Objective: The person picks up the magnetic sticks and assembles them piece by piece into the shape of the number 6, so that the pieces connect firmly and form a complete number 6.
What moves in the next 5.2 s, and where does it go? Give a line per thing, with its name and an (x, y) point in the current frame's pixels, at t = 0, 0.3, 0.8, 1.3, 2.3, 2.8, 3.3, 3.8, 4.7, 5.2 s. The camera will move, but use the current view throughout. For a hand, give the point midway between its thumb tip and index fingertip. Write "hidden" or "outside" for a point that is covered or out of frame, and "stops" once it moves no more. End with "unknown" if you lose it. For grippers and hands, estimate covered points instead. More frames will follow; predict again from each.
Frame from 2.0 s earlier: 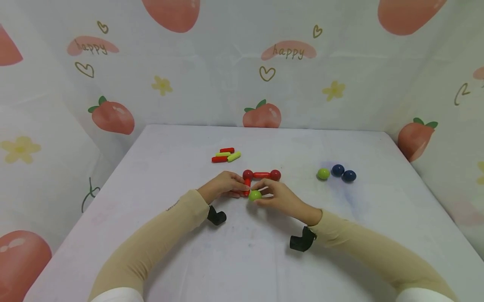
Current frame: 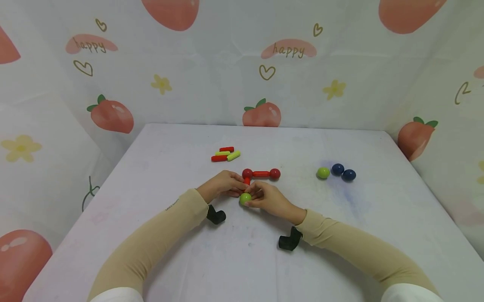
yellow-green magnetic stick: (234, 155) (234, 155) (234, 155) (236, 155) (236, 161) (235, 157) (234, 152) (233, 157) (233, 202) (240, 218)
left hand: (244, 186) (245, 185) (233, 158) (233, 153) (232, 163) (232, 160) (231, 154) (231, 159) (232, 203) (239, 218)

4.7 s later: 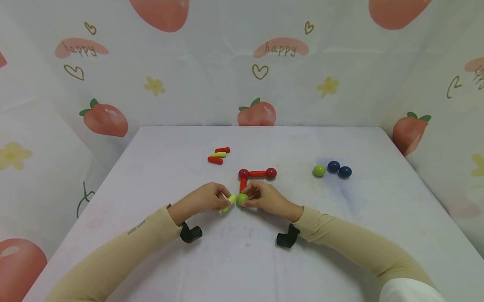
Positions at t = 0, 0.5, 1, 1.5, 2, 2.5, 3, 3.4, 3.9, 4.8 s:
yellow-green magnetic stick: (228, 203) (237, 219) (239, 217) stops
left hand: (228, 204) (235, 219) (237, 218) stops
right hand: (240, 201) (240, 201) (240, 200) (240, 200) (240, 200) (240, 200) (240, 200) (240, 200) (259, 182) (311, 150)

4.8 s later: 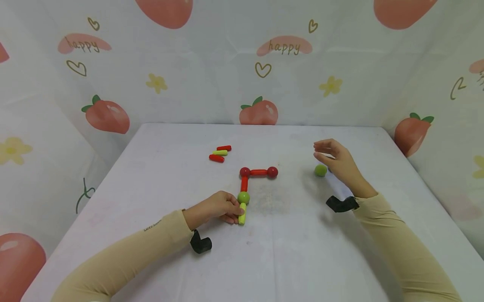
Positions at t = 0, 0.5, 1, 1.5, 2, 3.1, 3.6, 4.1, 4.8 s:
green magnetic ball: (321, 170) (320, 170) (315, 176) (313, 172) (300, 170) (250, 212) (244, 228) stops
right hand: (313, 149) (315, 164) (311, 176) (308, 172) (294, 168) (246, 215) (241, 232) stops

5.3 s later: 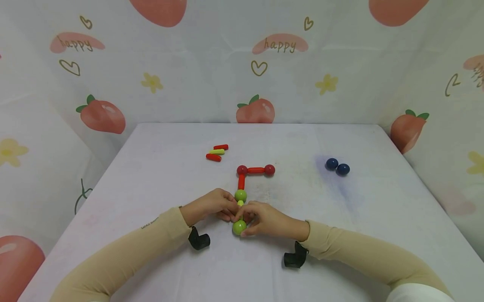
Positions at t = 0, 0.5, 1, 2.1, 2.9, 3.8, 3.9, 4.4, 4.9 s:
left hand: (236, 210) (236, 211) (236, 211) (240, 195) stops
right hand: (235, 232) (235, 232) (235, 232) (236, 231) (237, 193) (242, 146) (247, 149) (265, 167) (267, 171)

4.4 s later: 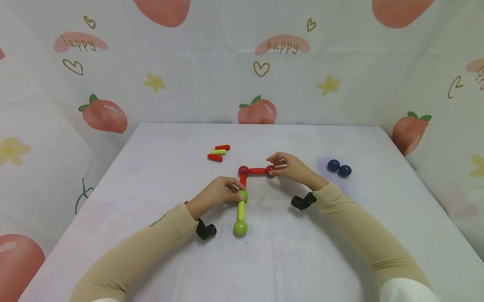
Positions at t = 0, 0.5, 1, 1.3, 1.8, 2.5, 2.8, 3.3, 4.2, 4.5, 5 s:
red magnetic stick: (215, 158) (215, 158) (215, 158) (215, 158) (216, 159) (251, 170) (264, 196) (263, 201) stops
left hand: (241, 196) (241, 196) (215, 157) (208, 156) (207, 160) (241, 174) (256, 197) (255, 204) (242, 193) stops

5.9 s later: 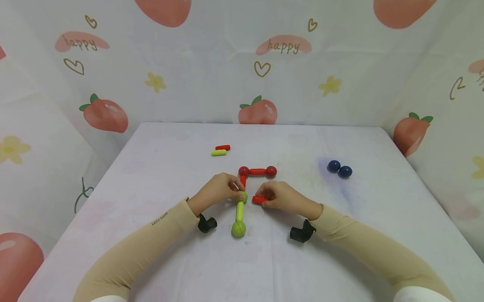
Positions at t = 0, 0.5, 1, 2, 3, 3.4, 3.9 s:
right hand: (257, 202) (252, 199) (252, 199) (252, 198) (258, 177) (268, 166) (268, 170)

